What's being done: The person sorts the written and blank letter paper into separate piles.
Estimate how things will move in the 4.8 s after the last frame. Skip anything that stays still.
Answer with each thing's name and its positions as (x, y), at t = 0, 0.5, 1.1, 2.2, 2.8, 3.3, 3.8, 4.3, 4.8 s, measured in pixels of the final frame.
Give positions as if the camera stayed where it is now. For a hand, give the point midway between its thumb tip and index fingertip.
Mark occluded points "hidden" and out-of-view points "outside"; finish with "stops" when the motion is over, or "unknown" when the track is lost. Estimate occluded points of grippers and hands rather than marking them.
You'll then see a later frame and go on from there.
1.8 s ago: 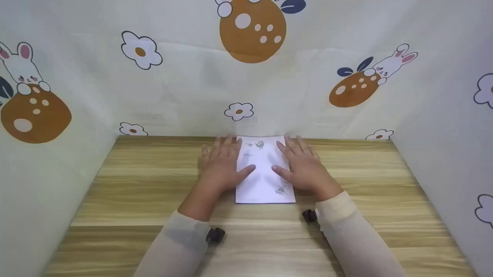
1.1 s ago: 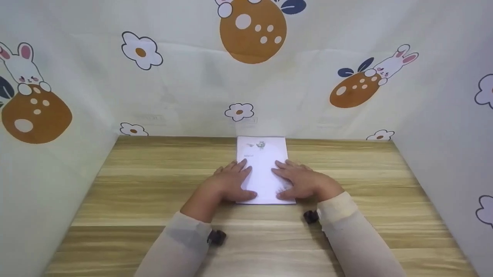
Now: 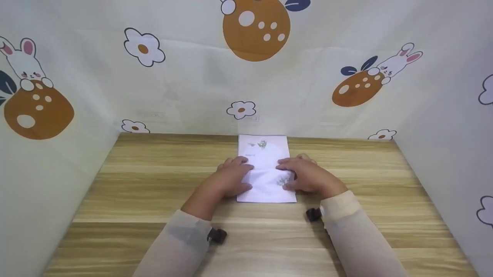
white floral letter paper with writing: (265, 167) (265, 167) (266, 165) (231, 160) (202, 162) (198, 167) stops
left hand: (251, 179) (249, 174) (238, 157) (200, 157) (172, 161) (168, 165) (168, 159) (208, 150) (238, 151)
right hand: (277, 180) (278, 177) (289, 160) (253, 158) (227, 161) (222, 166) (221, 164) (251, 156) (285, 154)

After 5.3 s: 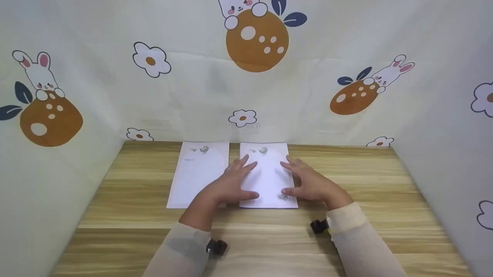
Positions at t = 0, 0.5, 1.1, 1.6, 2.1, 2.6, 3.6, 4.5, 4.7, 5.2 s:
blank white floral letter paper: (266, 174) (267, 174) (266, 175) (266, 174) (268, 174) (271, 172) (323, 172) (336, 178) stops
left hand: (255, 180) (254, 191) (252, 191) (251, 186) (252, 183) (245, 172) (296, 176) (316, 184) (316, 184) (303, 176)
right hand: (278, 179) (280, 191) (281, 191) (281, 187) (283, 180) (291, 169) (347, 170) (359, 174) (359, 173) (343, 168)

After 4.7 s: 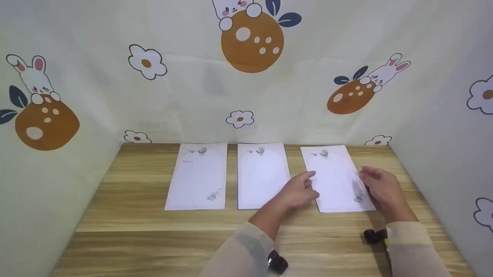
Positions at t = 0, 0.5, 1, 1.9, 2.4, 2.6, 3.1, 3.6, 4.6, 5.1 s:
blank white floral letter paper: (263, 175) (263, 175) (263, 175) (263, 175) (265, 176) (265, 176) (266, 174) (265, 174) (268, 173) (292, 168)
left hand: (315, 184) (301, 176) (260, 164) (248, 175) (254, 190) unknown
right hand: (358, 172) (341, 167) (299, 161) (283, 176) (275, 194) (275, 195) (277, 191) (277, 189) (289, 173) (314, 168)

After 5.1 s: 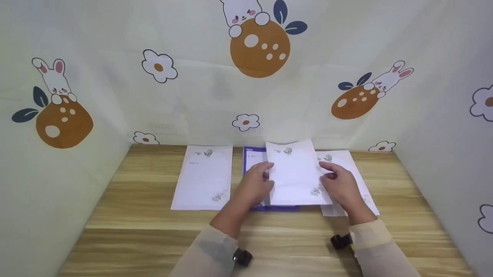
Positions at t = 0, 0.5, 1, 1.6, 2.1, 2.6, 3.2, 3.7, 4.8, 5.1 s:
blank white floral letter paper: (297, 172) (325, 177) (342, 181) stops
purple-bordered letter paper: (257, 171) (257, 171) (257, 171) (257, 171) (257, 171) (257, 171) (257, 171) (257, 171) (272, 178) (272, 177)
left hand: (269, 175) (299, 182) (319, 190) (322, 195) (319, 189) (284, 175) (245, 166) (246, 175) (255, 191) (254, 190)
right hand: (318, 171) (349, 176) (365, 182) (364, 183) (357, 178) (325, 168) (294, 162) (289, 173) (282, 192) (281, 191)

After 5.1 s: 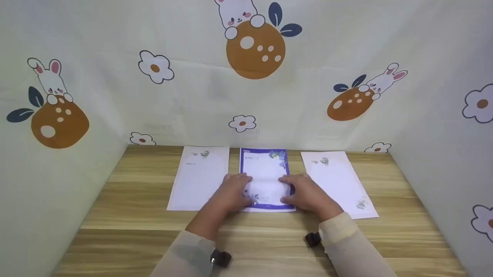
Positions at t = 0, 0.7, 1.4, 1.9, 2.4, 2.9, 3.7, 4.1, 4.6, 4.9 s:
purple-bordered letter paper: (267, 178) (267, 178) (258, 174) (225, 172) (204, 177) stops
left hand: (250, 190) (249, 184) (235, 172) (203, 173) (182, 177) (184, 177) (234, 173) (250, 174) (248, 181) (254, 191)
right hand: (277, 191) (280, 184) (277, 176) (244, 177) (220, 182) (220, 180) (267, 174) (287, 173) (284, 181) (277, 195)

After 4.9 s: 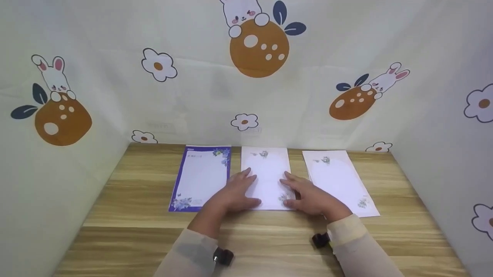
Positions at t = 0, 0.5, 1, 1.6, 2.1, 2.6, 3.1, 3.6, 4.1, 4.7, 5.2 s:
blank white floral letter paper: (267, 178) (268, 178) (267, 178) (269, 177) (277, 176) (315, 179) (337, 182) stops
left hand: (256, 189) (255, 193) (253, 192) (249, 182) (253, 177) (288, 180) (317, 191) (320, 193) (288, 177) (240, 168) (246, 181)
right hand: (279, 193) (280, 197) (280, 196) (285, 184) (297, 176) (334, 179) (357, 182) (353, 180) (314, 169) (285, 168) (282, 183)

